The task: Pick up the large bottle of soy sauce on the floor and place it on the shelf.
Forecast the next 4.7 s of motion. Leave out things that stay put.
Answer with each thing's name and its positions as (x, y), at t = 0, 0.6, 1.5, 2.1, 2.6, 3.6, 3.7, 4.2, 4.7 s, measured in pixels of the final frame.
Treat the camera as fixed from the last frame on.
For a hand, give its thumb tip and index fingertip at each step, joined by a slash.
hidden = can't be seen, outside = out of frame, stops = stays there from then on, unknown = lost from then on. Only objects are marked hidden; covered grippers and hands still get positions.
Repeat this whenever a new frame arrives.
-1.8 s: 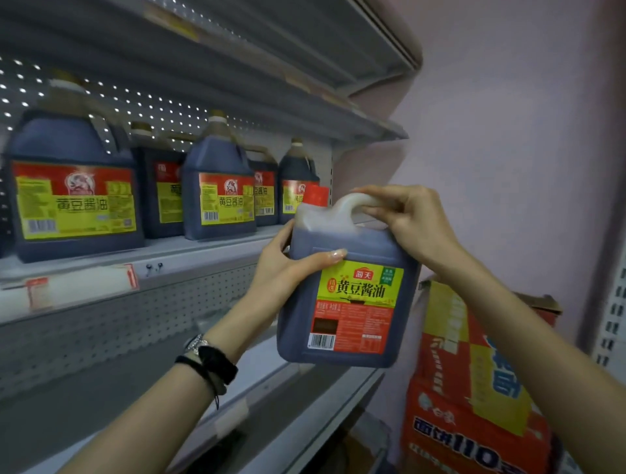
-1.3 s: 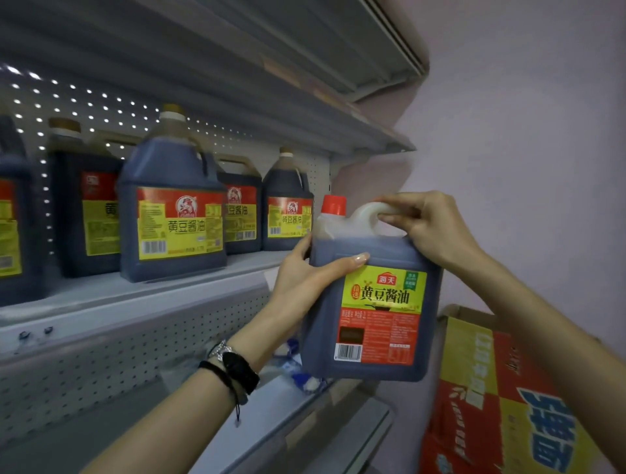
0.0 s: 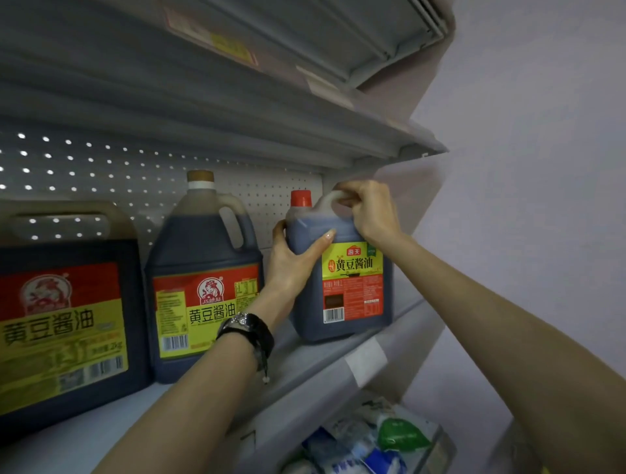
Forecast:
red-capped soy sauce jug: (341, 271) (330, 272) (320, 273) (320, 273) (320, 273) hidden hidden hidden hidden
left hand: (332, 234)/(297, 218) (324, 246)/(275, 226) (249, 469)/(241, 470) unknown
right hand: (353, 201)/(335, 188) (337, 211)/(322, 197) (343, 451)/(328, 437) unknown

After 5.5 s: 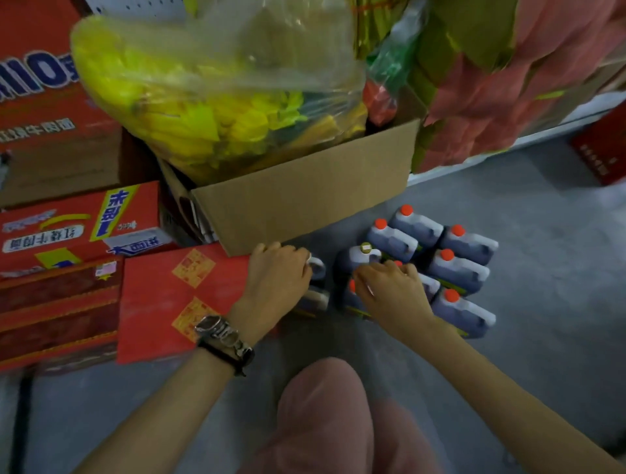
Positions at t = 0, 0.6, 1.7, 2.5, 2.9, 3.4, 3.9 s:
gold-capped rectangular soy sauce jug: (313, 301) (313, 301) (319, 306) (339, 324) (345, 323) (353, 310) (402, 161)
left hand: (307, 253)/(301, 256) (305, 276)/(302, 275) (308, 316)/(305, 283) (333, 345)/(327, 311) (340, 343)/(332, 317) (352, 334)/(339, 299) (449, 95)/outside
right hand: (362, 276)/(369, 292) (330, 293)/(334, 299) (330, 308)/(331, 297) (347, 335)/(349, 324) (347, 329)/(356, 322) (371, 312)/(370, 300) outside

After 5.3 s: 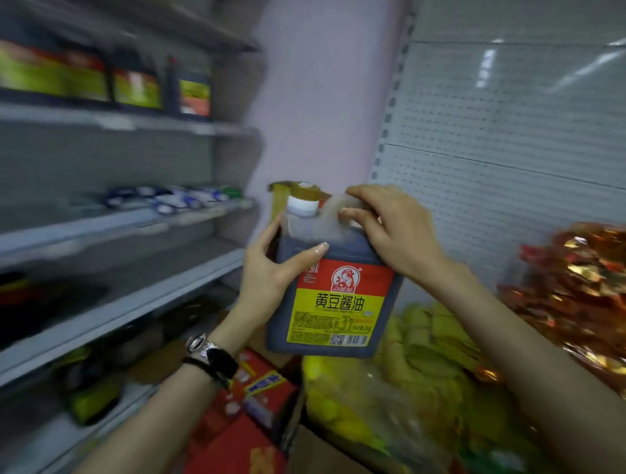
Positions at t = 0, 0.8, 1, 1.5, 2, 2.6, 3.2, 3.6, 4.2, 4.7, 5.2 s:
gold-capped rectangular soy sauce jug: (333, 283) outside outside outside outside hidden hidden hidden hidden hidden hidden
left hand: (325, 248)/(311, 218) outside outside unknown
right hand: (343, 207)/(343, 194) outside outside outside unknown

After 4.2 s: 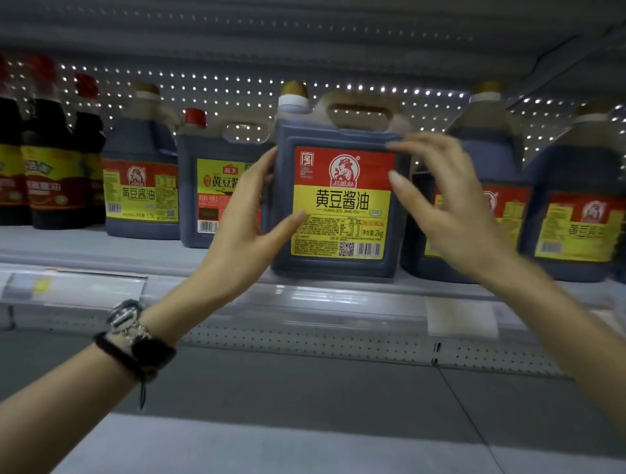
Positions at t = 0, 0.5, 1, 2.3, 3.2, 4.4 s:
left hand: (305, 209)/(282, 148) (404, 349)/(399, 332) outside unknown
right hand: (393, 172)/(387, 145) (465, 385)/(449, 378) outside unknown

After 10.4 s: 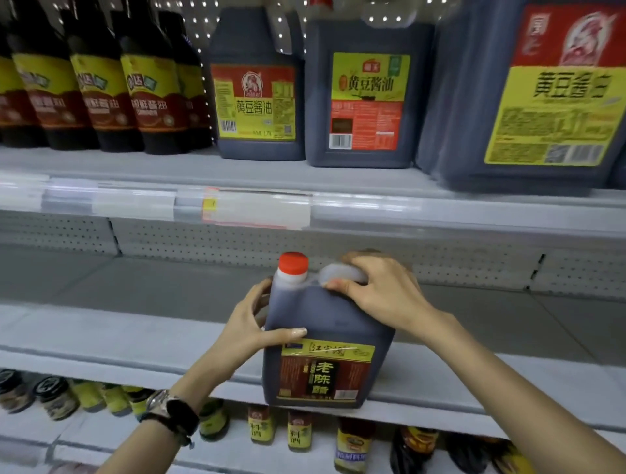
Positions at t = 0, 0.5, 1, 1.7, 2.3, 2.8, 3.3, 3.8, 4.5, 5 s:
red-capped vinegar jug with dark red label: (325, 340) (283, 293) (269, 287) (269, 291) (269, 291) hidden hidden hidden hidden hidden
left hand: (305, 335)/(291, 283) (266, 291)/(255, 255) (245, 276)/(253, 247) (222, 290)/(225, 256) (365, 410)/(368, 419) outside unknown
right hand: (324, 278)/(332, 261) (276, 244)/(276, 247) (260, 235)/(268, 231) (260, 285)/(277, 255) outside unknown

